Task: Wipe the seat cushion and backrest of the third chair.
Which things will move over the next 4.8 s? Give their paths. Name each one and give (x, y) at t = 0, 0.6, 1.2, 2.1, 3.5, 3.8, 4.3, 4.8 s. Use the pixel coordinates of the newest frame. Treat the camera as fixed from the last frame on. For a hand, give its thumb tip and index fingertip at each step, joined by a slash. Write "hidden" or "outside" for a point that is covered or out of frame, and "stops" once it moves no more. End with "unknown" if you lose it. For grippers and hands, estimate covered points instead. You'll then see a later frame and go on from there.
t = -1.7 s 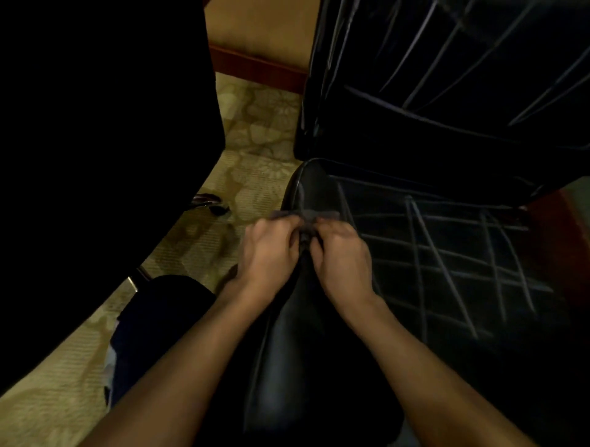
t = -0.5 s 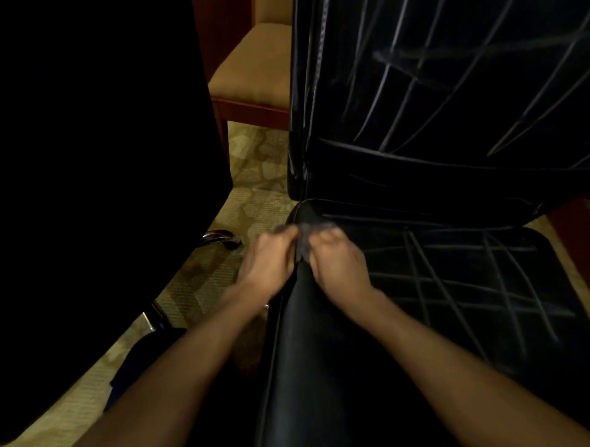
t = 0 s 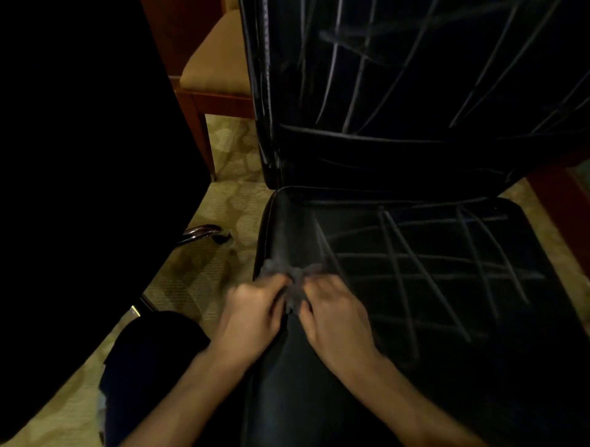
grey cleaning cloth: (293, 279) (333, 265) (346, 252) (424, 344) (544, 303) (549, 268) (461, 293) (450, 265)
left hand: (278, 299)/(288, 289) (318, 280)/(327, 270) (328, 266)/(341, 259) (389, 364)/(417, 354) (515, 304)/(539, 306) (525, 261)/(544, 261) (431, 300)/(452, 302) (426, 271)/(438, 272)
right hand: (304, 305)/(303, 292) (347, 290)/(341, 281) (357, 283)/(356, 273) (426, 379)/(431, 363) (535, 338)/(533, 322) (550, 289)/(544, 279) (456, 342)/(461, 314) (451, 299)/(447, 281)

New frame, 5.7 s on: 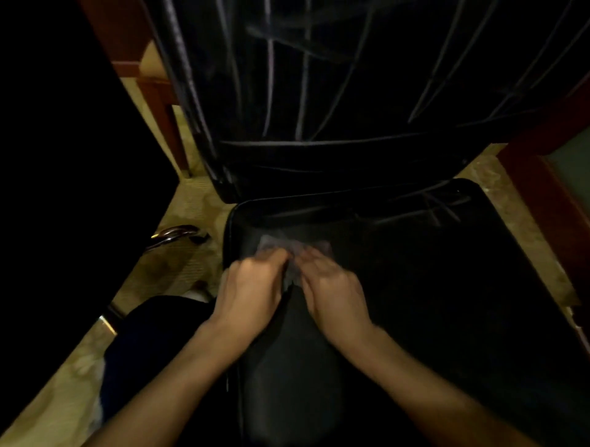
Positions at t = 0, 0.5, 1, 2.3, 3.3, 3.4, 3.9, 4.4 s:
grey cleaning cloth: (293, 252) (253, 247) (255, 193) (412, 194) (451, 225) (471, 214) (506, 269) (550, 336)
black swivel chair with chalk marks: (355, 195) (355, 195) (355, 195) (391, 195) (391, 195) (390, 193) (424, 205) (460, 230)
left hand: (280, 272)/(285, 265) (242, 280)/(247, 258) (243, 206)/(251, 195) (392, 196)/(401, 191) (426, 230)/(449, 226) (451, 214)/(466, 209) (494, 268)/(502, 269) (543, 339)/(535, 342)
right hand: (304, 284)/(297, 262) (271, 278)/(262, 254) (267, 207)/(261, 199) (422, 211)/(416, 206) (452, 261)/(450, 245) (479, 233)/(471, 218) (494, 309)/(499, 288) (533, 373)/(547, 351)

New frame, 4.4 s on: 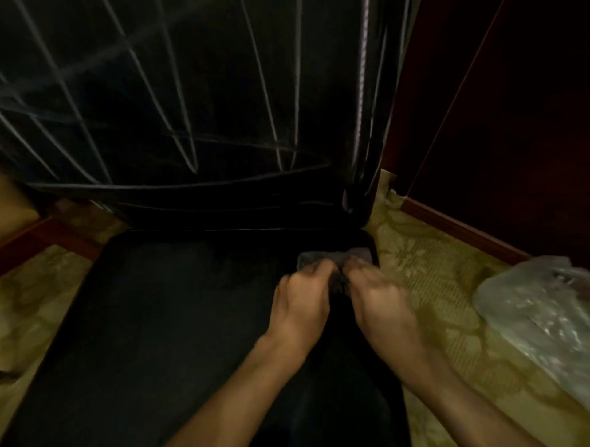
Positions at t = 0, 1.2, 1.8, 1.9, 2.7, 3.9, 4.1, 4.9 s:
grey cleaning cloth: (336, 263) (193, 224) (381, 257) (393, 264) (395, 258) (339, 224) (282, 229) (48, 315)
black swivel chair with chalk marks: (244, 230) (263, 229) (263, 237) (262, 237) (252, 249) (238, 230) (237, 224) (192, 231)
left hand: (326, 276)/(331, 277) (183, 229)/(188, 226) (370, 267)/(381, 258) (385, 263)/(394, 253) (386, 258)/(390, 251) (323, 230)/(332, 218) (273, 239)/(273, 234) (46, 327)/(52, 313)
right hand: (354, 295)/(347, 272) (210, 227)/(207, 220) (400, 292)/(392, 275) (408, 281)/(402, 274) (395, 268)/(388, 256) (355, 229)/(350, 223) (299, 231)/(294, 230) (45, 303)/(46, 302)

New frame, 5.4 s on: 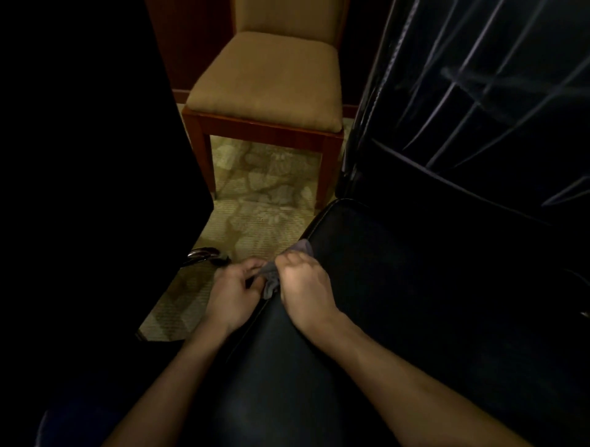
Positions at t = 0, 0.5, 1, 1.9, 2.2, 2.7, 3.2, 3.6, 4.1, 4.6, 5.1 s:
grey cleaning cloth: (276, 268) (300, 242) (275, 300) (272, 300) (268, 324) (251, 357) (225, 353) (198, 297) (216, 257) (183, 330) (163, 429)
black swivel chair with chalk marks: (456, 249) (457, 250) (420, 244) (373, 243) (357, 249) (347, 251) (345, 246) (345, 246) (352, 239) (320, 261) (305, 304)
left hand: (259, 277)/(270, 268) (285, 246)/(292, 238) (261, 312)/(263, 296) (259, 303)/(261, 288) (252, 332)/(256, 317) (245, 348)/(235, 341) (218, 342)/(212, 335) (188, 292)/(174, 277) (217, 255)/(205, 249) (173, 330)/(160, 327) (156, 433)/(135, 438)
right hand: (282, 288)/(279, 278) (308, 244)/(304, 237) (276, 331)/(273, 310) (285, 319)/(280, 310) (275, 346)/(271, 333) (267, 370)/(262, 350) (228, 349)/(245, 298) (206, 302)/(209, 303) (223, 269)/(231, 271) (198, 335)/(209, 331) (180, 425)/(193, 416)

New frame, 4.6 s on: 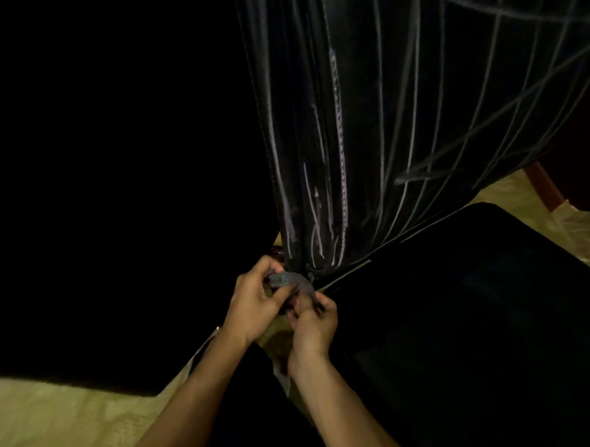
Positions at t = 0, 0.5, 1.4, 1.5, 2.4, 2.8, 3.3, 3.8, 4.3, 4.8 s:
grey cleaning cloth: (294, 285) (285, 352) (303, 339) (303, 335) (305, 334) (302, 349) (305, 335) (311, 321) (321, 317) (322, 296)
black swivel chair with chalk marks: (406, 241) (398, 269) (407, 265) (410, 261) (407, 268) (396, 264) (390, 260) (402, 256) (405, 259) (411, 252)
left hand: (288, 283)/(282, 277) (281, 352)/(271, 350) (294, 332)/(282, 351) (293, 330)/(281, 347) (288, 332)/(291, 345) (289, 345)/(291, 358) (293, 326)/(292, 331) (293, 322)/(302, 338) (306, 324)/(307, 322) (306, 303)/(306, 300)
right hand: (303, 293)/(311, 291) (293, 355)/(304, 349) (314, 323)/(322, 320) (316, 320)/(325, 317) (315, 318)/(328, 319) (308, 331)/(316, 326) (313, 313)/(323, 305) (320, 309)/(327, 303) (332, 306)/(340, 300) (334, 293)/(343, 286)

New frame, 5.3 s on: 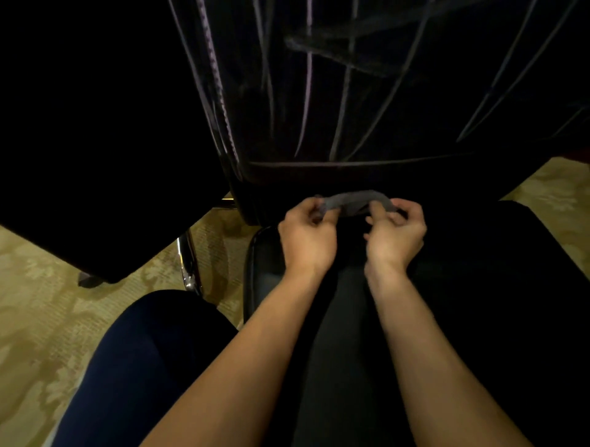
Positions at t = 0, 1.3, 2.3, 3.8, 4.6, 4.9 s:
grey cleaning cloth: (355, 203) (425, 180) (466, 192) (564, 203) (358, 160) (425, 188)
black swivel chair with chalk marks: (387, 212) (468, 211) (476, 220) (484, 216) (468, 215) (484, 224)
left hand: (331, 209)/(332, 205) (409, 170)/(404, 166) (442, 181)/(433, 175) (525, 198)/(520, 190) (336, 156)/(335, 149) (404, 176)/(401, 172)
right hand: (370, 199)/(383, 198) (446, 188)/(468, 189) (485, 200)/(508, 200) outside (372, 160)/(388, 157) (442, 195)/(457, 194)

